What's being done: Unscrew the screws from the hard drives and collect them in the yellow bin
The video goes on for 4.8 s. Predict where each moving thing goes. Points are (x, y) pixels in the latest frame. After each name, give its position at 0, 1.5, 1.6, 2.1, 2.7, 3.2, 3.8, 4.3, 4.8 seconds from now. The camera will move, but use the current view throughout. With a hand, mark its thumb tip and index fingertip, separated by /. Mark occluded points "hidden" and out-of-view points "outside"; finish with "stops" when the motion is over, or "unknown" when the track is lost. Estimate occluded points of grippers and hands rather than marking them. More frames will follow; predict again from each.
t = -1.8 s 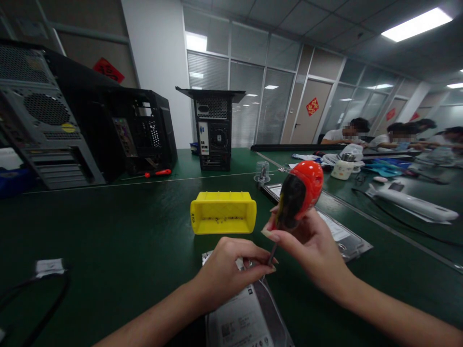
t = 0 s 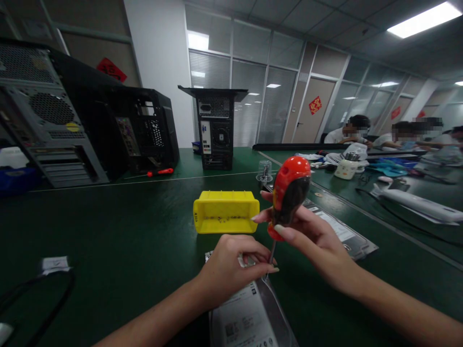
red and black screwdriver: (284, 208) (284, 207) (284, 208) (292, 206) (302, 214) (313, 215) (303, 207) (293, 206) (300, 209)
left hand: (278, 271)/(276, 267) (279, 272)/(278, 271) (278, 272)/(278, 272) (274, 272)/(282, 272) (278, 279)/(274, 272) (280, 275)/(282, 273) stops
right hand: (279, 228)/(266, 210) (286, 216)/(266, 207) (282, 222)/(269, 211) (272, 231)/(277, 211) (269, 241)/(277, 225) (313, 215)/(281, 188) (284, 225)/(274, 205) (293, 218)/(271, 198) (277, 230)/(277, 215)

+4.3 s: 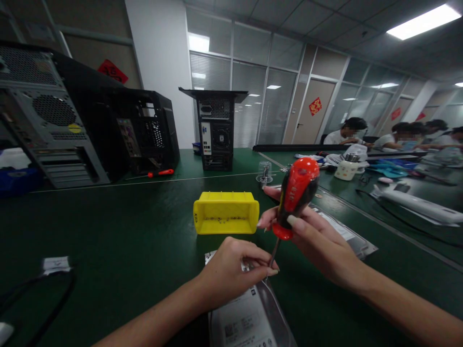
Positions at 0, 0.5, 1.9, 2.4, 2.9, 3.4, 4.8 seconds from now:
red and black screwdriver: (291, 207) (298, 210) (301, 211) (303, 211) (302, 214) (295, 213) (297, 214)
right hand: (291, 218)/(269, 199) (276, 231)/(275, 216) (274, 238)/(282, 221) (275, 237)/(279, 225) (271, 242)/(277, 233) (294, 226)/(273, 204) (305, 220)/(282, 206)

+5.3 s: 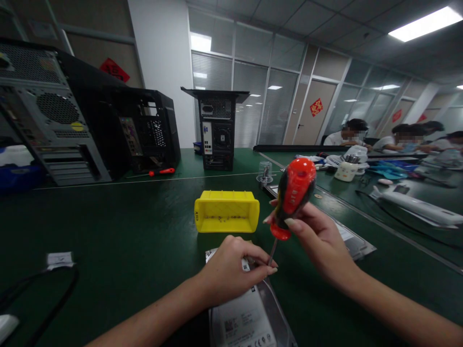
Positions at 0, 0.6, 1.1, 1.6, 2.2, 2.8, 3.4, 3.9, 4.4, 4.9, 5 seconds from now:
red and black screwdriver: (288, 208) (303, 212) (306, 214) (301, 214) (307, 217) (308, 214) (301, 211) (308, 218) (298, 211) (299, 208) (301, 208)
left hand: (275, 271)/(278, 271) (278, 277)/(279, 269) (278, 274)/(280, 272) (275, 272)/(280, 274) (278, 280)/(278, 272) (276, 276)/(279, 275) (273, 273)/(280, 274) (280, 279)/(278, 269) (278, 272)/(280, 272) stops
right hand: (284, 219)/(275, 211) (275, 232)/(285, 220) (285, 230)/(280, 213) (299, 221)/(282, 210) (282, 234)/(286, 228) (304, 227)/(292, 211) (293, 221)/(285, 210) (277, 231)/(286, 223) (305, 211)/(278, 190) (281, 219)/(280, 208) (280, 220)/(282, 212)

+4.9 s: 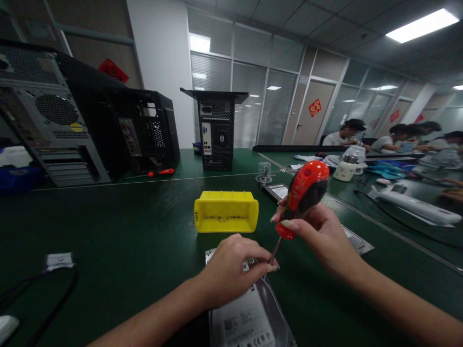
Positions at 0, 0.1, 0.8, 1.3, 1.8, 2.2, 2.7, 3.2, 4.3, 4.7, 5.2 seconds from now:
red and black screwdriver: (297, 207) (299, 207) hidden hidden (322, 189) (296, 225) (279, 220) stops
left hand: (276, 268)/(280, 271) (275, 269)/(280, 271) (274, 269)/(282, 270) (273, 276)/(282, 274) (227, 210)/(228, 213) (222, 220)/(222, 218) (217, 226)/(225, 219) (219, 226)/(228, 220) (212, 255)/(219, 258) (227, 312)/(228, 314) (214, 307)/(246, 280)
right hand: (279, 218)/(279, 208) (279, 219)/(281, 212) (290, 220)/(284, 198) (283, 239)/(288, 225) (314, 173)/(304, 177) (276, 215)/(273, 213) (274, 228)/(270, 211) (274, 229)/(270, 211) stops

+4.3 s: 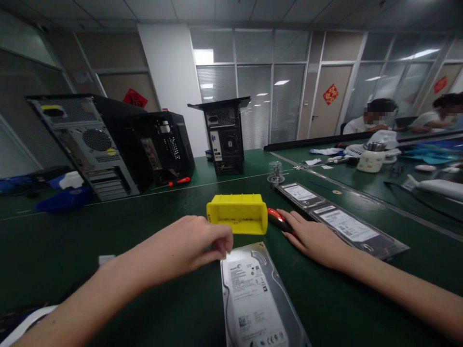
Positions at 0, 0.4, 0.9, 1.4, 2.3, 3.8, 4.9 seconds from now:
left hand: (221, 256)/(227, 258) (230, 306)/(237, 309) (220, 301)/(250, 278) (213, 313)/(242, 286) (207, 322)/(232, 302) (222, 342)/(214, 235) (218, 338)/(219, 249)
right hand: (285, 232)/(279, 213) (286, 233)/(278, 212) (285, 233)/(278, 212) (285, 233)/(278, 212) (285, 233)/(278, 211) (293, 238)/(281, 215) (310, 342)/(259, 241)

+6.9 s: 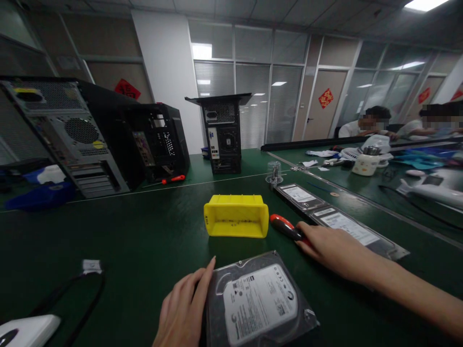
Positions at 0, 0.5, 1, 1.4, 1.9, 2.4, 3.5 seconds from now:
red and black screwdriver: (293, 232) (324, 183) (342, 240) (312, 254) (304, 254) hidden hidden
left hand: (219, 339)/(213, 262) (213, 304)/(223, 263) unknown
right hand: (301, 240)/(300, 238) (323, 197)/(304, 190) (314, 263)/(297, 236) (295, 277)/(279, 247) (291, 276)/(275, 245) (242, 328)/(247, 301) (269, 338)/(254, 265)

